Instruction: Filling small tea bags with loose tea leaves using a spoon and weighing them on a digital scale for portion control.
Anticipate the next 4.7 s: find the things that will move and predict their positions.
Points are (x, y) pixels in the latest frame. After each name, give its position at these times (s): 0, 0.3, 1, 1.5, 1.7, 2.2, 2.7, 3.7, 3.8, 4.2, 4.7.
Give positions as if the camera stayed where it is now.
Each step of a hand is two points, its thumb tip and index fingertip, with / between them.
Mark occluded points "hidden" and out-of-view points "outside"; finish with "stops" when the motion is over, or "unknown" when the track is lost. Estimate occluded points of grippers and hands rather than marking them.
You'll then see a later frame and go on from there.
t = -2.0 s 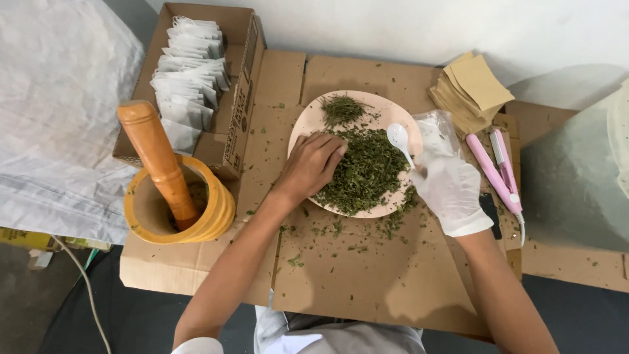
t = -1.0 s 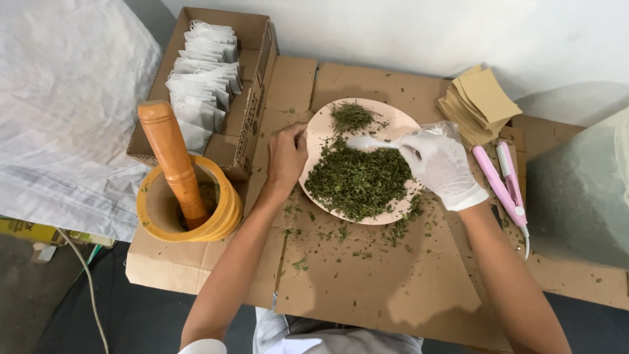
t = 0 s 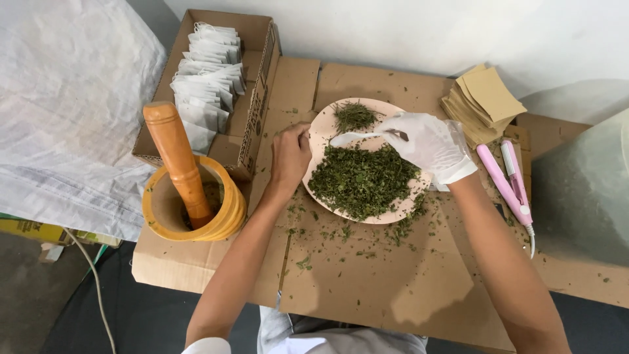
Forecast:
white plastic spoon: (356, 137) (358, 138) (364, 134) (363, 137) (361, 133) (362, 128) (358, 151) (398, 146) (418, 140) (417, 162) (395, 159)
left hand: (305, 135)/(310, 124) (305, 135)/(310, 124) (305, 135)/(310, 124) (305, 135)/(309, 124) (305, 134)/(309, 123) (305, 135)/(309, 124) (306, 135)/(310, 123) (306, 135)/(311, 123) (307, 135)/(311, 123) (333, 154)/(334, 155) (342, 154)/(352, 149)
right hand: (380, 133)/(377, 132) (385, 135)/(381, 139) (385, 136)/(381, 139) (383, 139)/(381, 141) (385, 137)/(383, 141) (384, 134)/(381, 136) (376, 143)/(374, 146) (427, 148)/(426, 151) (439, 142)/(439, 143) (432, 161)/(434, 165) (425, 159)/(422, 160)

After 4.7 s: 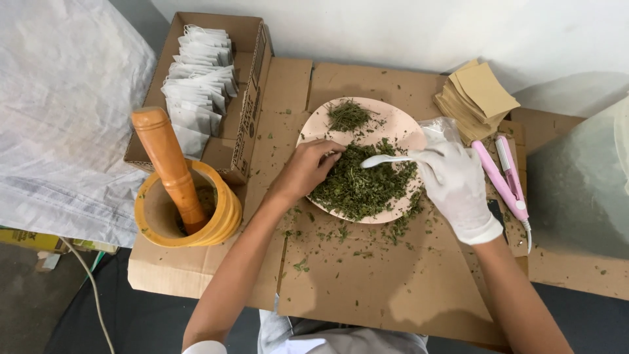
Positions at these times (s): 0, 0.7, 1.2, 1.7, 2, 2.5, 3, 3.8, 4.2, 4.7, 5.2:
white plastic spoon: (387, 158) (392, 167) (405, 158) stops
clear plastic packet of empty tea bags: (439, 133) (439, 133) (439, 133) (439, 133) (439, 133) (464, 157) (463, 156) (463, 156) (460, 157) (469, 158) (467, 157)
left hand: (335, 154)/(345, 148) (340, 157)/(347, 153) (345, 155)/(351, 149) (367, 155)/(371, 151) (426, 155)/(435, 148) (447, 159)/(450, 150) (448, 160)/(452, 147) stops
right hand: (418, 157)/(416, 158) (419, 173)/(418, 175) (429, 166)/(436, 165) (468, 182)/(470, 182) (467, 187)/(469, 191) (452, 187)/(469, 181) (451, 182)/(462, 178) (452, 184)/(459, 176) (454, 178)/(460, 176) (472, 177)/(481, 178) (469, 180)/(477, 181)

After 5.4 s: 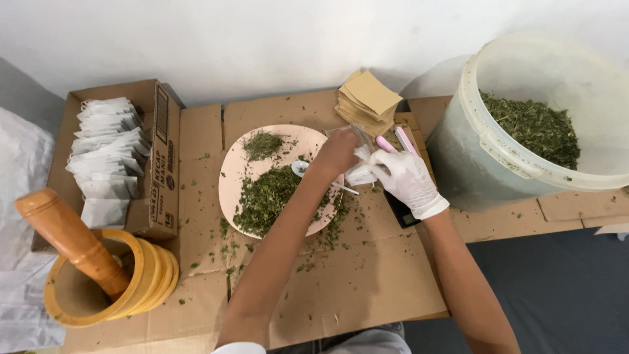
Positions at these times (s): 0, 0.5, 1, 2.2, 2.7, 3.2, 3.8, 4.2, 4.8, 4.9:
small white tea bag: hidden (369, 161) (377, 143) (261, 163) (264, 177) (253, 176) (258, 177) (253, 148) (257, 152) (257, 151)
clear plastic packet of empty tea bags: (359, 155) (359, 152) (358, 158) (248, 162) stops
left hand: (357, 160)/(357, 147) (362, 157)/(362, 145) (351, 137)/(354, 128) (262, 164)/(260, 160) (246, 154)/(263, 150) (258, 158)/(260, 165) (262, 164)/(265, 163) (255, 161)/(261, 155) (260, 164)/(261, 163) (257, 161)/(251, 158)
right hand: (364, 169)/(367, 166) (373, 151)/(374, 152) (398, 140)/(394, 139) (257, 169)/(259, 158) (267, 170)/(264, 166) (255, 189)/(258, 175) (257, 181)/(244, 176) (265, 151)/(261, 167) (292, 135)/(287, 129) (294, 138)/(290, 130)

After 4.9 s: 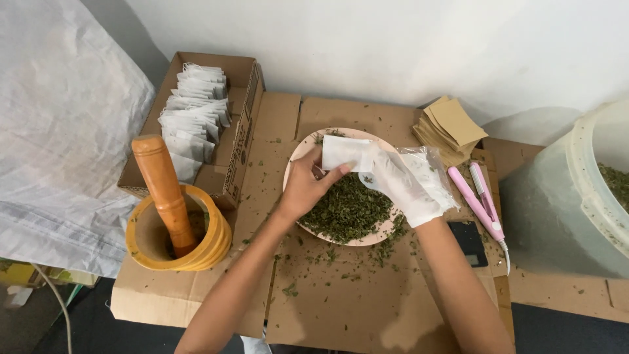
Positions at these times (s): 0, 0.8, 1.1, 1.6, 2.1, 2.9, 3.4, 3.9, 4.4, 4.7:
white plastic spoon: (369, 181) (369, 181) (369, 181) (384, 192) (390, 181) (401, 162) (394, 181) hidden hidden hidden
small white tea bag: (346, 153) (341, 170) (334, 166) (330, 164) (330, 163) (331, 168) (326, 165) stops
left hand: (349, 163)/(339, 159) (348, 177)/(350, 154) (343, 172)/(340, 147) (338, 171)/(331, 146) (340, 170)/(334, 147) (336, 176)/(338, 151) (331, 171)/(332, 146) stops
right hand: (384, 150)/(383, 142) (359, 150)/(337, 152) (387, 139)/(346, 156) (393, 218)/(402, 195) (411, 192)/(417, 190) (429, 137)/(420, 143) (409, 171)/(412, 157) (358, 178)/(364, 174) (353, 174)/(361, 175) (354, 177)/(360, 169)

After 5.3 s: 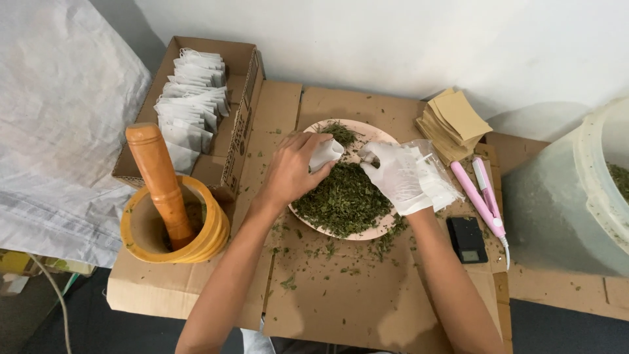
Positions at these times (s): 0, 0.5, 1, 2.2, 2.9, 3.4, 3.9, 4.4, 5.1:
white plastic spoon: hidden (383, 183) (396, 174) (404, 163) (392, 162) (415, 143) (403, 143) (394, 149) (382, 159)
small white tea bag: (325, 154) (324, 153) (325, 155) (329, 159) (335, 163) (343, 166) (346, 171) (348, 175) (349, 175)
left hand: (331, 162)/(332, 138) (329, 161)/(330, 137) (330, 162)/(331, 137) (335, 166)/(337, 141) (338, 172)/(341, 146) (350, 177)/(348, 149) (354, 182)/(351, 152) (357, 184)/(355, 155) (356, 185)/(357, 158)
right hand: (359, 163)/(362, 158) (341, 130)/(343, 125) (416, 169)/(409, 162) (410, 149)/(408, 140) (397, 145)/(393, 145) (430, 124)/(427, 124) (414, 126)/(413, 124) (397, 135)/(395, 132) (376, 146)/(378, 141)

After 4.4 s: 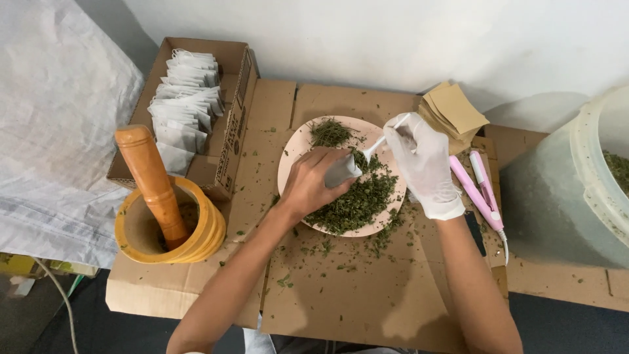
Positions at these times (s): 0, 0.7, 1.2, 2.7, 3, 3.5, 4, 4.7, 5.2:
white plastic spoon: (377, 145) (364, 155) (371, 146) (358, 164) (396, 140) (376, 158) (397, 139) (377, 143) (363, 149)
small white tea bag: (341, 171) (342, 172) (340, 170) (320, 152) (319, 150) (321, 153) (333, 164) (340, 168) (336, 170)
left hand: (350, 181)/(348, 152) (350, 182)/(350, 154) (347, 180)/(347, 147) (330, 156)/(322, 124) (329, 157)/(321, 123) (333, 158)/(326, 123) (343, 171)/(340, 136) (349, 178)/(346, 142) (355, 181)/(344, 132)
right hand: (386, 130)/(384, 127) (364, 142)/(366, 136) (381, 134)/(384, 134) (376, 147)/(373, 148) (413, 125)/(414, 123) (379, 142)/(375, 148) (416, 124)/(411, 125) (395, 129)/(391, 129) (382, 137)/(377, 139)

